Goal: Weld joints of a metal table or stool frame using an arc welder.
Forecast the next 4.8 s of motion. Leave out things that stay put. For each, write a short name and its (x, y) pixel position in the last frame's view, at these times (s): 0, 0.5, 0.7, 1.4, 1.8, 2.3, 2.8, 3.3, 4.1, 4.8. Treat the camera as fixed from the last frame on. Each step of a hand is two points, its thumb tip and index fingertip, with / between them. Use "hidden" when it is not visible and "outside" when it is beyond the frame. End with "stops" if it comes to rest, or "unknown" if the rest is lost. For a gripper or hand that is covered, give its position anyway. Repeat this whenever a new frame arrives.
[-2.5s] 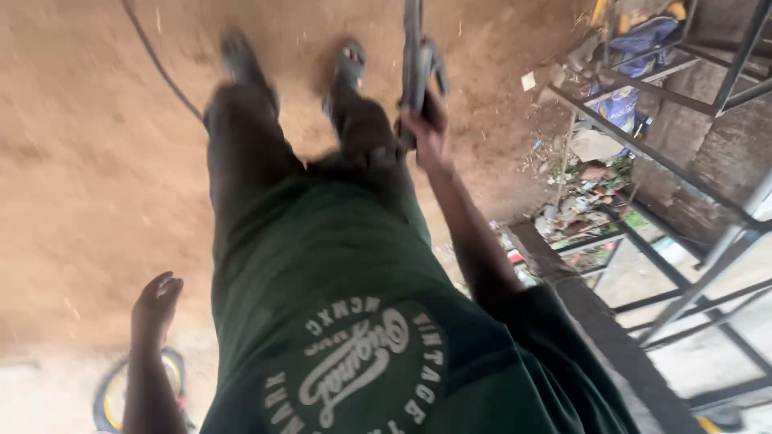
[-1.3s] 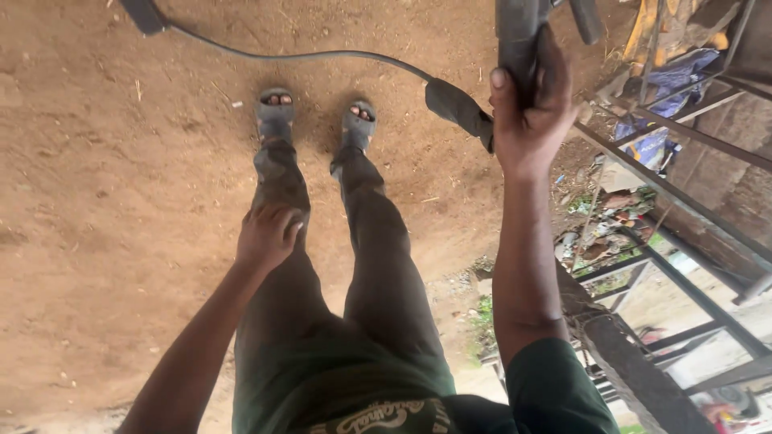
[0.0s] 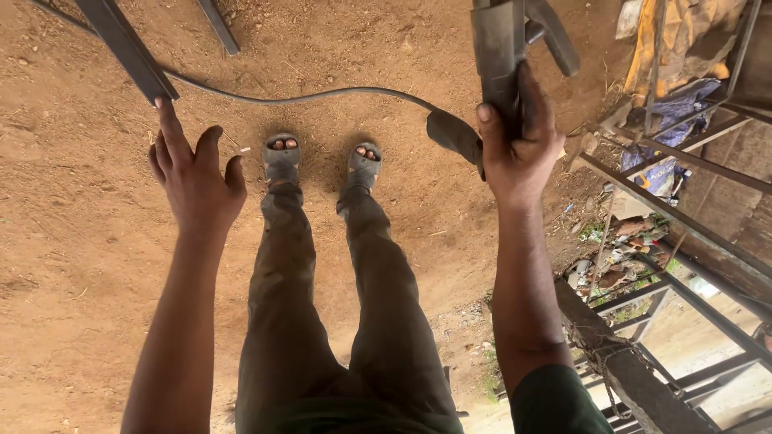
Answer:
black welding electrode holder: (501, 48) (513, 59) (508, 58) (496, 41) (498, 41) (496, 54) (490, 44) (492, 44) (487, 47) (510, 18)
left hand: (238, 158)/(216, 136) (233, 162)/(215, 144) (236, 161)/(216, 143) (236, 159)/(216, 134) (235, 161)/(216, 138) (229, 167)/(213, 149) (227, 165)/(211, 145) (233, 161)/(213, 142) (223, 169)/(210, 147) outside/(467, 400)
right hand: (484, 105)/(526, 68) (498, 109)/(536, 71) (494, 108)/(534, 70) (479, 108)/(522, 70) (484, 106)/(519, 69) (482, 103)/(518, 63) (479, 98)/(513, 56) (482, 103)/(514, 63) (476, 96)/(514, 55) (495, 93)/(532, 54)

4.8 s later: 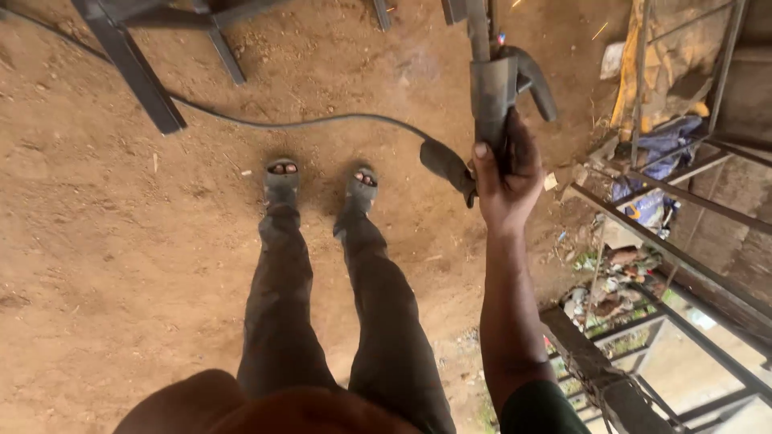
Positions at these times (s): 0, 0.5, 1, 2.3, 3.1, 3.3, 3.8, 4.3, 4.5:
black welding electrode holder: (493, 87) (492, 88) (481, 107) (354, 121) (346, 115) (348, 115) (364, 124) (357, 117) (360, 119)
left hand: outside/(438, 414) outside/(402, 379) (298, 295)/(288, 278) (294, 309)/(289, 308) stops
right hand: (483, 148)/(514, 116) (479, 145)/(510, 112) (465, 165)/(488, 131) (355, 176)/(386, 138) (350, 171)/(376, 132) (354, 171)/(379, 132) (365, 180)/(394, 144) (360, 173)/(387, 137) (361, 176)/(389, 139)

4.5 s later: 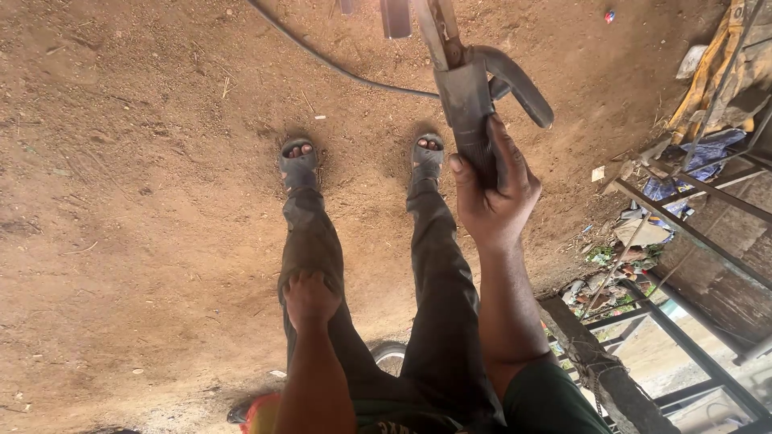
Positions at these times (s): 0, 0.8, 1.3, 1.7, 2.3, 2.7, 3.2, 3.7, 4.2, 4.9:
black welding electrode holder: (464, 95) (463, 99) (467, 99) (465, 98) (468, 106) (464, 102) (469, 110) (465, 107) (477, 112) (462, 101)
right hand: (455, 158)/(495, 120) (456, 161)/(497, 126) (457, 161)/(498, 126) (455, 159)/(497, 122) (458, 167)/(500, 130) (458, 166)/(496, 132) (456, 171)/(498, 134) (455, 166)/(495, 130) (461, 172)/(502, 137) (451, 161)/(489, 124)

